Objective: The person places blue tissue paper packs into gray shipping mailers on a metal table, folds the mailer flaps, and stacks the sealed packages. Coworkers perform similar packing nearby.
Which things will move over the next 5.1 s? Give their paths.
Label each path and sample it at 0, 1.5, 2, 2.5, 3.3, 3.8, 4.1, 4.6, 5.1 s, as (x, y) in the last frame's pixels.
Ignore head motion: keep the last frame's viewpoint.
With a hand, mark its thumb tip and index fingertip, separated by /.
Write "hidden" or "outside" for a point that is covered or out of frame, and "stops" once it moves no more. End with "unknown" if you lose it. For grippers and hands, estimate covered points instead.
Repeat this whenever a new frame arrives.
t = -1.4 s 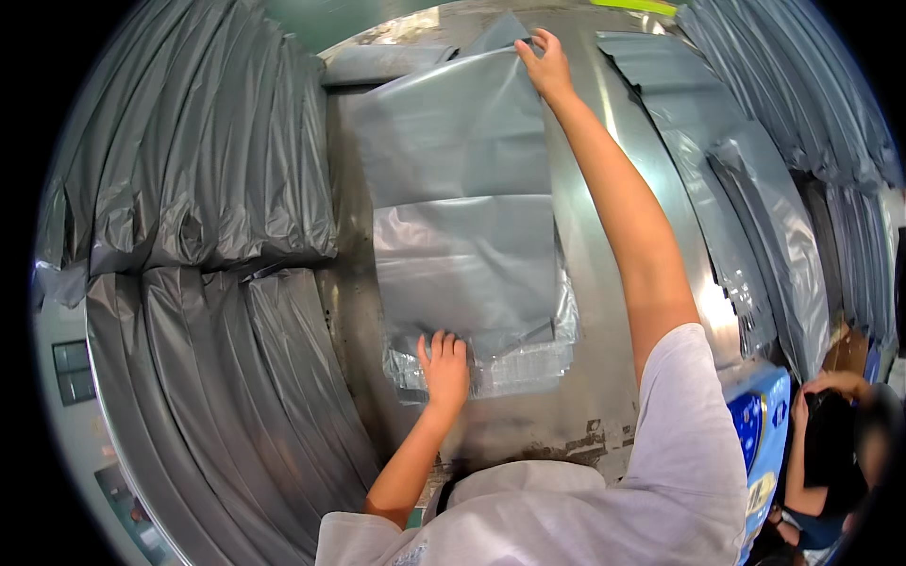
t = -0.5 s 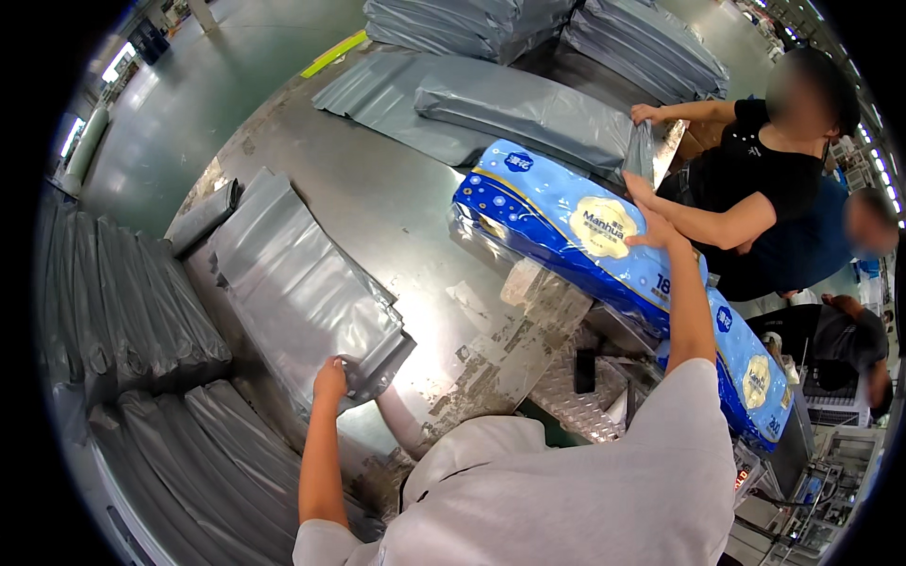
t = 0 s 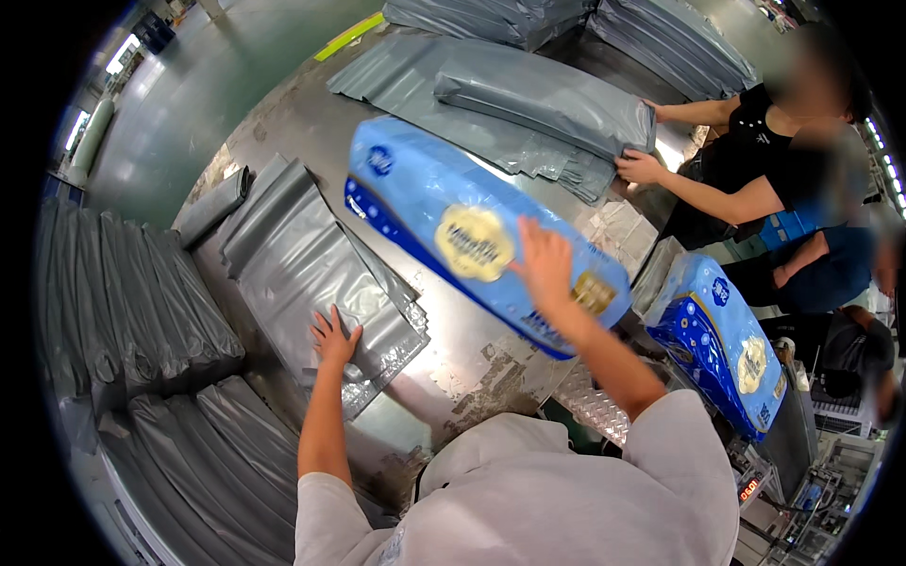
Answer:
blue tissue paper pack: (478, 241) (378, 393) (383, 428) (405, 431) (395, 424) (401, 421) (390, 436) (416, 419) hidden
gray shipping mailer: (319, 290) (264, 236) (297, 253) (314, 259) (300, 283) (289, 286) (296, 306) (307, 298) (401, 355)
left hand: (361, 331)/(333, 308) (338, 385)/(321, 377) (266, 368)/(256, 363) (277, 338)/(282, 338) (317, 375)/(309, 363) (312, 362)/(308, 357) (312, 386)/(308, 385) (331, 391)/(335, 392) (476, 483)/(472, 480)
right hand: (515, 266)/(527, 220) (429, 372)/(422, 339) (429, 423)/(422, 381) (441, 425)/(439, 401) (375, 307)/(378, 304) (363, 286)/(366, 285) (376, 312)/(374, 310) (394, 311)/(399, 307) (548, 433)/(542, 425)

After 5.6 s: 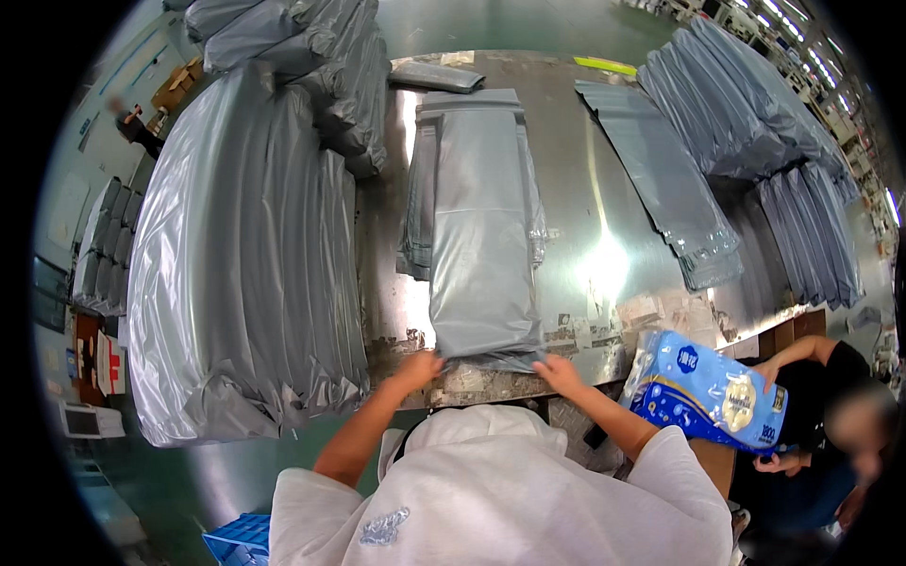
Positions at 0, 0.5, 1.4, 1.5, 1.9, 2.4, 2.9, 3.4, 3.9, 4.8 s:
gray shipping mailer: (484, 241) (487, 246) (488, 247) (490, 246) (498, 234) (486, 242) (484, 244) (486, 254) (488, 241) (479, 217)
left hand: (444, 362)/(434, 367) (510, 375)/(512, 366) (325, 424)/(330, 421) (271, 429)/(271, 424) (306, 410)/(297, 402) (460, 371)/(454, 375) (446, 375)/(445, 371) (426, 385)/(440, 353) (423, 373)/(435, 350) (416, 302)/(425, 306)
right hand: (534, 365)/(545, 372) (542, 376)/(534, 378) (557, 363)/(552, 365) (559, 362)/(554, 365) (567, 361)/(565, 367) (556, 362)/(549, 369) (554, 363)/(548, 369) (558, 374)/(547, 349) (561, 357)/(544, 336) (537, 284)/(538, 309)

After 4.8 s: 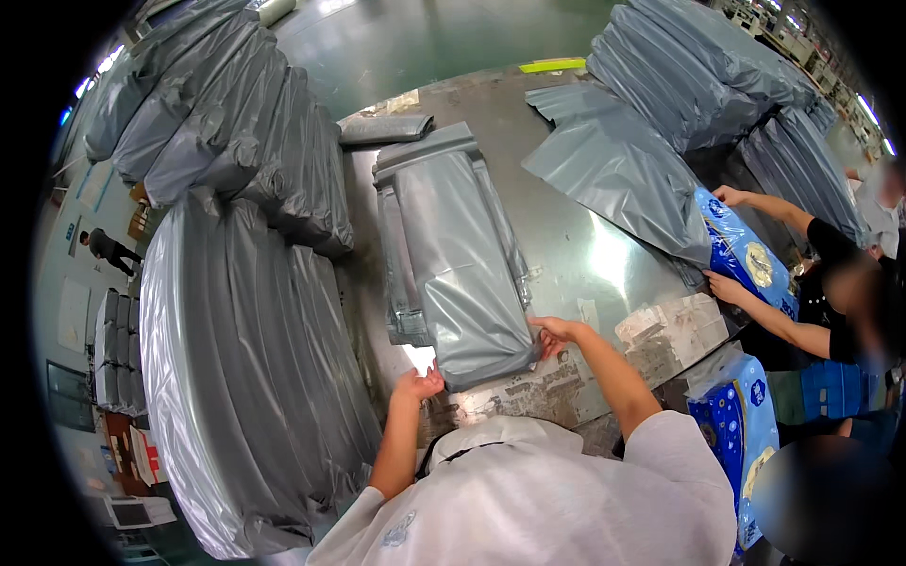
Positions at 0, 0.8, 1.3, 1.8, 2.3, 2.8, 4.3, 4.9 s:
gray shipping mailer: (460, 269) (459, 271) (428, 263) (200, 319) (188, 347) (175, 294) (153, 330) (153, 330)
blue tissue paper pack: (736, 436) (736, 436) (736, 436) (736, 436) (736, 436) (736, 436) (640, 280) (580, 266)
left hand: (420, 365)/(428, 367) (420, 337)/(446, 333) (396, 395)/(371, 349) outside/(187, 555) (151, 526)/(150, 498) (183, 471)/(178, 447) (517, 380)/(514, 371) (529, 330)/(549, 330)
right hand: (531, 324)/(539, 346) (532, 310)/(526, 311) (524, 342)/(506, 324) (258, 542)/(220, 415) outside/(186, 490) (229, 559)/(187, 490) (571, 241)/(588, 234) (631, 311)/(620, 315)

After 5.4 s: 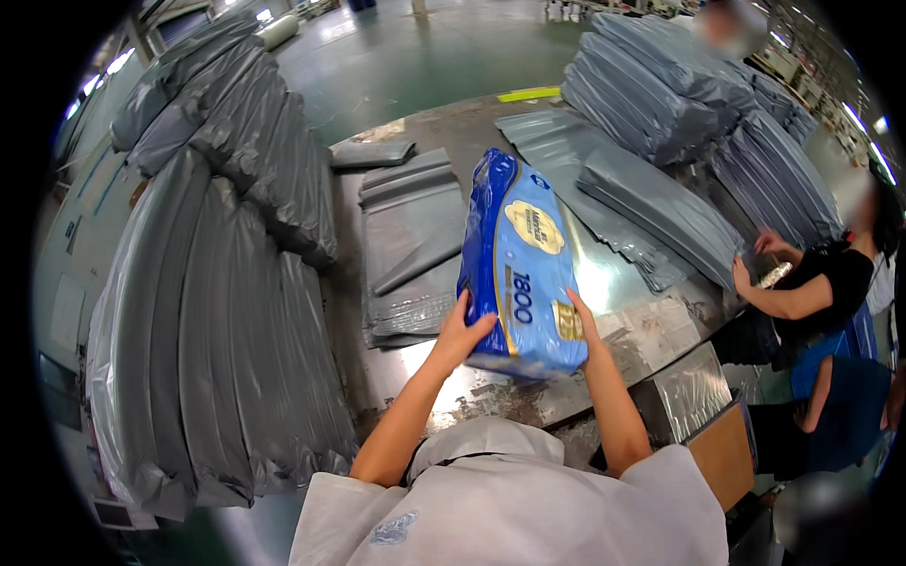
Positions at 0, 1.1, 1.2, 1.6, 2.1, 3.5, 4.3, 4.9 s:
blue tissue paper pack: (521, 266) (566, 352) (567, 353) (548, 311) (507, 309) (454, 380) (457, 415) hidden
gray shipping mailer: (413, 241) (419, 233) (418, 235) (415, 238) (410, 248) (415, 232) (436, 272) (430, 277)
left hand: (491, 317)/(465, 293) (416, 278)/(407, 267) (417, 280)/(409, 269) (430, 323)/(433, 312) (426, 329)/(428, 315) (386, 303)/(387, 305) (406, 398)/(404, 397) (455, 386)/(452, 387)
right hand: (569, 291)/(550, 301) (591, 402)/(595, 387) (591, 400)/(594, 387) (583, 346)/(570, 354) (537, 375)/(532, 368) (479, 279)/(479, 273) (505, 385)/(509, 384) (463, 403)/(471, 401)

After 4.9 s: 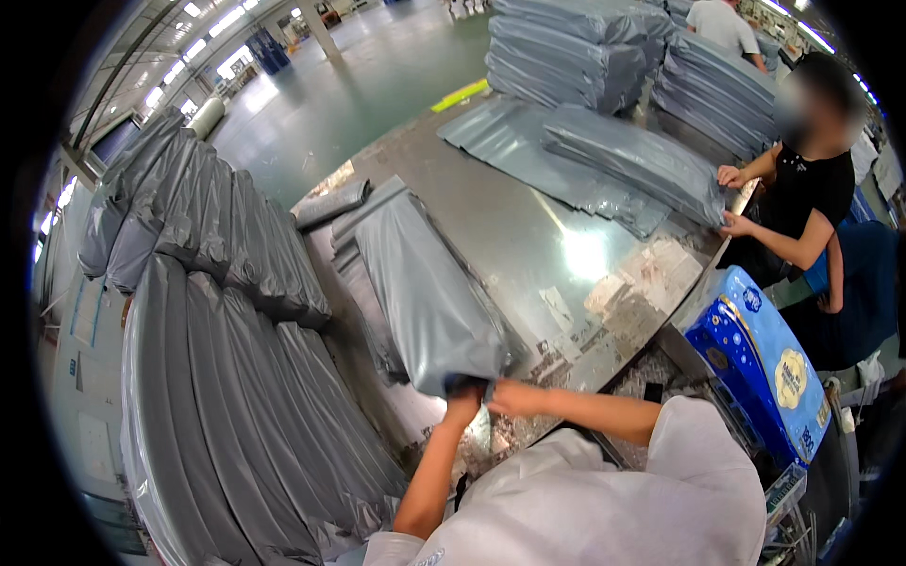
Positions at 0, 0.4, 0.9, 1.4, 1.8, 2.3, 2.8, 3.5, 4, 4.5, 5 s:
gray shipping mailer: (425, 297) (447, 324) (441, 307) (440, 314) (443, 313) (446, 311) (442, 311) (435, 308) (426, 295) stops
left hand: (485, 393)/(482, 395) (444, 454)/(448, 466) (538, 396)/(537, 385) (511, 432)/(507, 431) (372, 549)/(377, 546) (413, 532)/(411, 530) (456, 436)/(453, 434) (454, 436)/(450, 434) (412, 393)/(409, 390) (416, 391)/(412, 379) (411, 354)/(420, 358)
right hand: (496, 407)/(504, 402) (549, 397)/(550, 404) (549, 395)/(551, 398) (550, 395)/(547, 400) (558, 378)/(554, 380) (562, 378)/(558, 382) (561, 382)/(557, 386) (546, 374)/(525, 373) (536, 303)/(537, 308) (503, 336)/(500, 331) (484, 309)/(486, 314)

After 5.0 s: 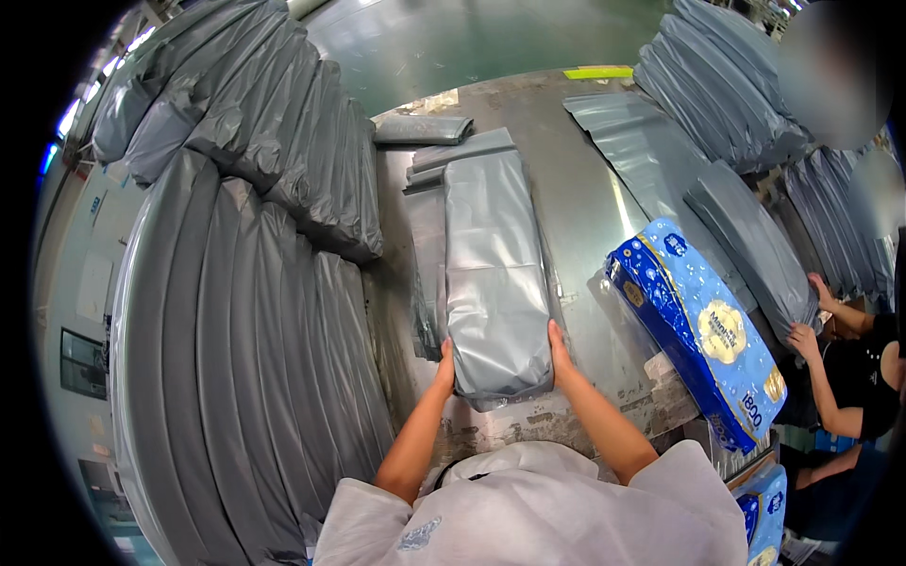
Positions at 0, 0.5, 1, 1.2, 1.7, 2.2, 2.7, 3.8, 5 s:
gray shipping mailer: (495, 276) (491, 268) (204, 334) (148, 318) (126, 295) stops
blue tissue paper pack: (699, 333) (699, 333) (699, 333) (699, 333) (699, 333) (699, 333) (699, 333) (588, 338) (608, 366)
gray shipping mailer: hidden hidden (455, 540) (455, 540) (455, 540) (502, 215) (491, 216) (479, 239) (462, 225)
left hand: (453, 338)/(459, 341) (447, 418)/(408, 363) unknown
right hand: (549, 325)/(546, 326) (561, 362)/(539, 356) outside/(212, 487) outside/(133, 485) (325, 433)/(316, 387) (543, 283)/(576, 255) (516, 321)/(511, 307) (625, 371)/(648, 354) (633, 427)/(645, 392)

